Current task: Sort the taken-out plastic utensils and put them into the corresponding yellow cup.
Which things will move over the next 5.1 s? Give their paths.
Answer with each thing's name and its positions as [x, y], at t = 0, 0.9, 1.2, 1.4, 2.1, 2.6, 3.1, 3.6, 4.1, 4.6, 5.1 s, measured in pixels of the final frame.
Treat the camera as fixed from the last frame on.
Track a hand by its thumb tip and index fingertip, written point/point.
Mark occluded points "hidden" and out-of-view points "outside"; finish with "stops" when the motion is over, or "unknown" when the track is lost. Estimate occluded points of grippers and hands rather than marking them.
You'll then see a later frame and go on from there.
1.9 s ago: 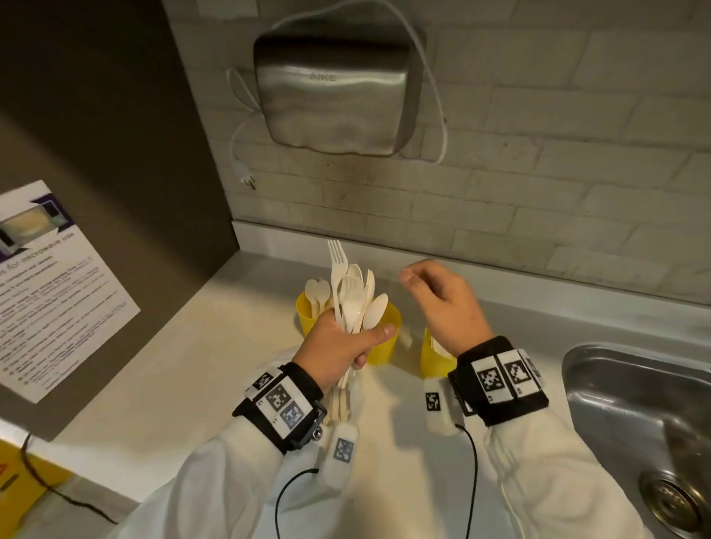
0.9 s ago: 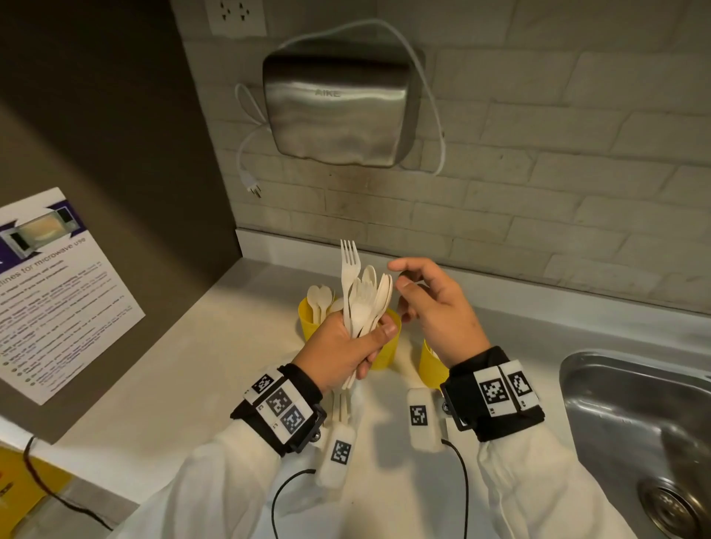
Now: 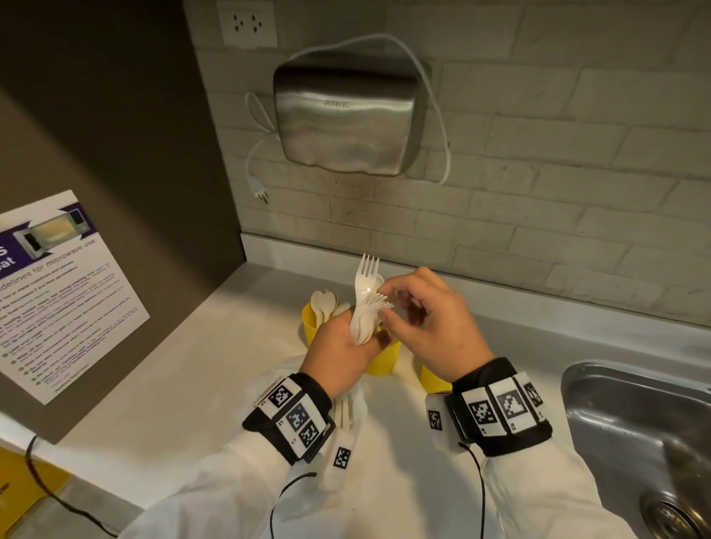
bunch of white plastic spoons: [364, 317] [369, 322] [370, 320] [371, 319] [370, 298] [379, 297] [384, 304] [372, 303] [369, 299] [368, 306] [342, 299]
bunch of white plastic forks: hidden hidden hidden hidden [398, 289] [407, 288] [425, 297] [458, 307] [399, 296] [435, 301] [450, 304]
left hand: [392, 328]/[387, 320] [392, 333]/[389, 329] [393, 330]/[391, 319] [392, 332]/[389, 318] [383, 318]/[384, 300] [388, 318]/[385, 304] [399, 333]/[391, 312] [388, 322]/[382, 296] [386, 321]/[378, 308] [379, 326]/[372, 311] [363, 304]/[357, 325]
right hand: [382, 310]/[381, 292] [383, 285]/[377, 279] [384, 296]/[380, 273] [381, 299]/[382, 284] [411, 272]/[406, 275] [420, 270]/[404, 273] [445, 273]/[435, 262] [468, 256]/[462, 271] [373, 294]/[386, 299] [423, 272]/[419, 282] [438, 282]/[449, 282]

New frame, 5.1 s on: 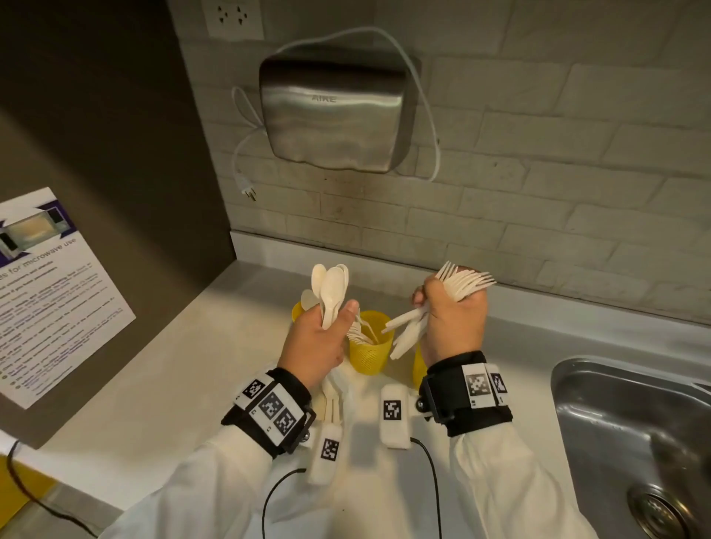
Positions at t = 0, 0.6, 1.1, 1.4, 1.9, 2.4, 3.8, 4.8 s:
bunch of white plastic spoons: [330, 298] [346, 298] [341, 285] [330, 291] [319, 293] [314, 298] [306, 316] [314, 297]
bunch of white plastic forks: [439, 302] [398, 298] [382, 295] [406, 293] [386, 270] [383, 272] [330, 282] [377, 313]
left hand: [352, 303]/[346, 325] [368, 301]/[378, 315] [356, 300]/[373, 305] [349, 297]/[354, 312] [332, 298]/[322, 322] [330, 304]/[321, 333] [308, 336]/[304, 338] [320, 305]/[309, 311]
right hand: [427, 281]/[438, 281] [374, 288]/[382, 278] [336, 298]/[349, 275] [372, 280]/[363, 292] [349, 265]/[343, 275] [342, 272]/[338, 284] [299, 294]/[298, 297] [361, 317]/[370, 330]

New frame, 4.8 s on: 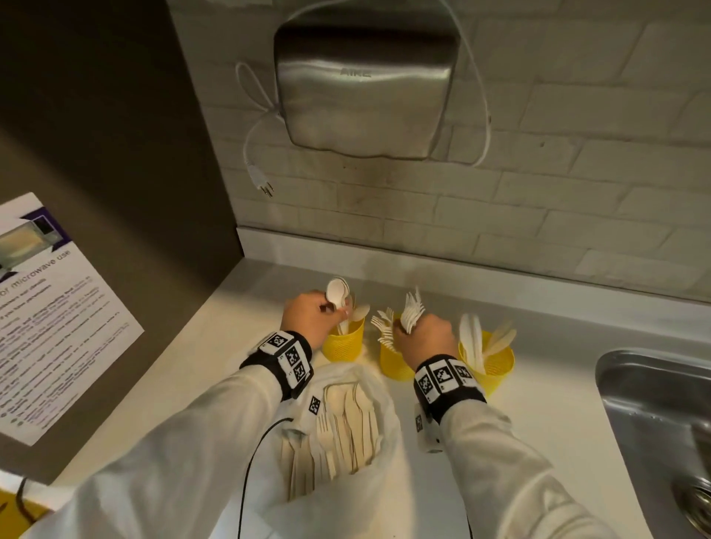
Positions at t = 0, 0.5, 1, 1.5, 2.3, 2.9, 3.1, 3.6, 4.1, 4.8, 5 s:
bunch of white plastic forks: [411, 316] [396, 327] stops
bunch of mixed plastic utensils: [339, 433] [339, 433] [339, 433] [339, 433] [339, 433] [326, 420] [321, 421] [319, 421] [321, 421] [323, 425] [325, 427]
left hand: [350, 310]/[337, 316] [352, 336]/[327, 301] [352, 332]/[324, 296] [338, 325]/[319, 291] [317, 459]/[285, 449] [318, 442]/[295, 414] [319, 446]/[289, 411] [320, 462]/[282, 398] [322, 451]/[288, 416] [327, 447]/[321, 436] [332, 453]/[323, 435]
right hand: [396, 322]/[406, 335] [393, 344]/[412, 318] [394, 343]/[403, 351] [402, 348]/[403, 334] [349, 436]/[367, 424] [326, 442]/[349, 422] [320, 437]/[351, 404] [321, 447]/[356, 393] [328, 440]/[354, 404] [335, 447]/[335, 436] [338, 451]/[331, 438]

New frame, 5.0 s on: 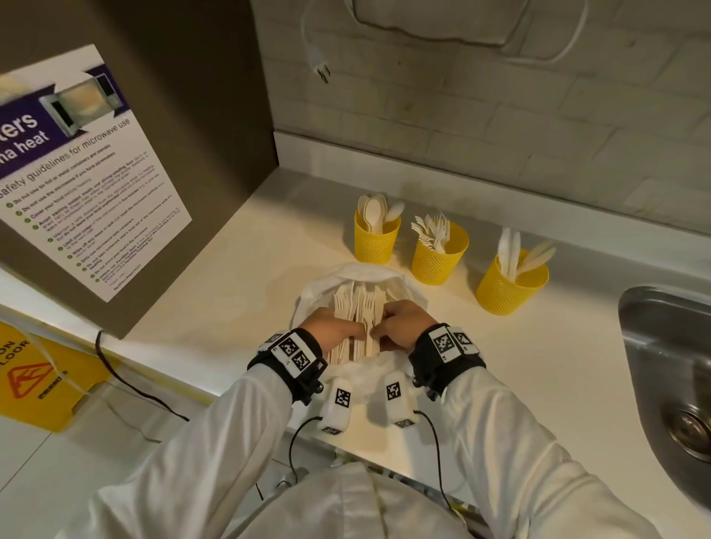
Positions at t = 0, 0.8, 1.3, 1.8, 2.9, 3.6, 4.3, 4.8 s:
bunch of mixed plastic utensils: [359, 321] [356, 307] [357, 300] [353, 251] [354, 233] [359, 229] [388, 231] [378, 222]
bunch of white plastic knives: hidden hidden hidden hidden hidden hidden [434, 195] [450, 174]
left hand: [368, 338]/[357, 327] [378, 334]/[380, 302] [389, 307]/[382, 282] [377, 251]/[373, 234] [385, 238]/[384, 220] [390, 234]/[383, 235] [426, 235]/[430, 226] [415, 223]/[414, 216]
right hand: [374, 338]/[367, 327] [371, 316]/[372, 302] [376, 254]/[367, 238] [343, 306]/[355, 252] [370, 279]/[347, 255] [380, 285]/[363, 271] [434, 197]/[432, 202] [450, 169]/[442, 179]

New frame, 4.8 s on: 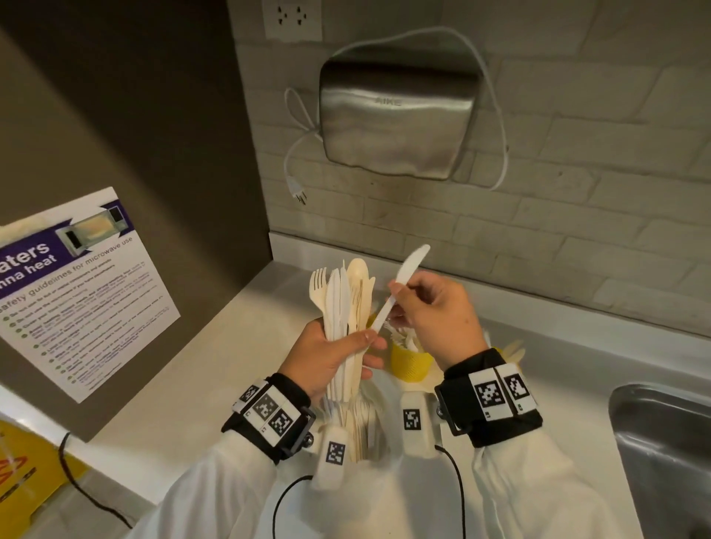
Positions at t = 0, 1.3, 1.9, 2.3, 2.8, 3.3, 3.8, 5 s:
bunch of mixed plastic utensils: [345, 325] [337, 295] [339, 296] [350, 302] [378, 316] [393, 322] [387, 320] [393, 323]
bunch of white plastic knives: [399, 289] [388, 285] [414, 273] [413, 274] [431, 275] [453, 264] [513, 274] [447, 257]
left hand: [371, 332]/[372, 323] [367, 300]/[371, 281] [366, 305]/[365, 305] [378, 310]/[378, 309] [400, 335]/[402, 326] [417, 337]/[410, 332] [415, 324]/[413, 329] [423, 339]/[413, 339]
right hand: [398, 284]/[392, 293] [366, 285]/[361, 291] [416, 268]/[398, 269] [378, 286]/[381, 293] [404, 295]/[410, 303] [435, 270]/[436, 281] [502, 259]/[493, 274] [416, 286]/[417, 270]

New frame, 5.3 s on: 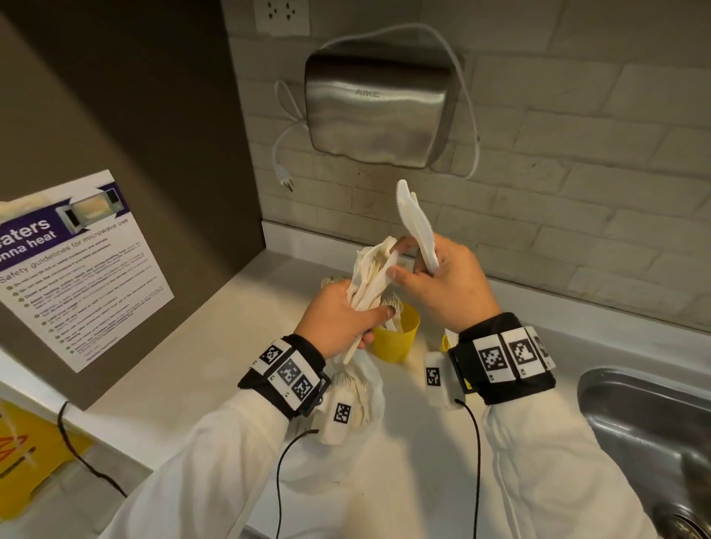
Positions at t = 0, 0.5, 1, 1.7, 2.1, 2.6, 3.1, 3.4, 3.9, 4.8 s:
bunch of mixed plastic utensils: [367, 291] [373, 294] [371, 296] [374, 301] [377, 299] [371, 296] [380, 290] [377, 291] [381, 285] [380, 271]
bunch of white plastic knives: [421, 238] [427, 236] [425, 242] [451, 229] [434, 241] [495, 238] [489, 229] [477, 249] [439, 214] [494, 215]
left hand: [391, 307]/[380, 301] [396, 310]/[383, 303] [393, 314]/[384, 305] [402, 322]/[390, 314] [399, 322]/[388, 319] [396, 316]/[388, 315] [409, 302]/[416, 286] [407, 309]/[414, 292] [404, 298]/[393, 302] [404, 289]/[394, 296]
right hand: [392, 268]/[395, 254] [400, 269]/[404, 260] [392, 271]/[396, 262] [412, 247]/[418, 256] [404, 261]/[406, 268] [481, 228]/[449, 250] [431, 230]/[434, 252] [440, 232]/[432, 278] [406, 237]/[411, 245] [462, 220]/[448, 236]

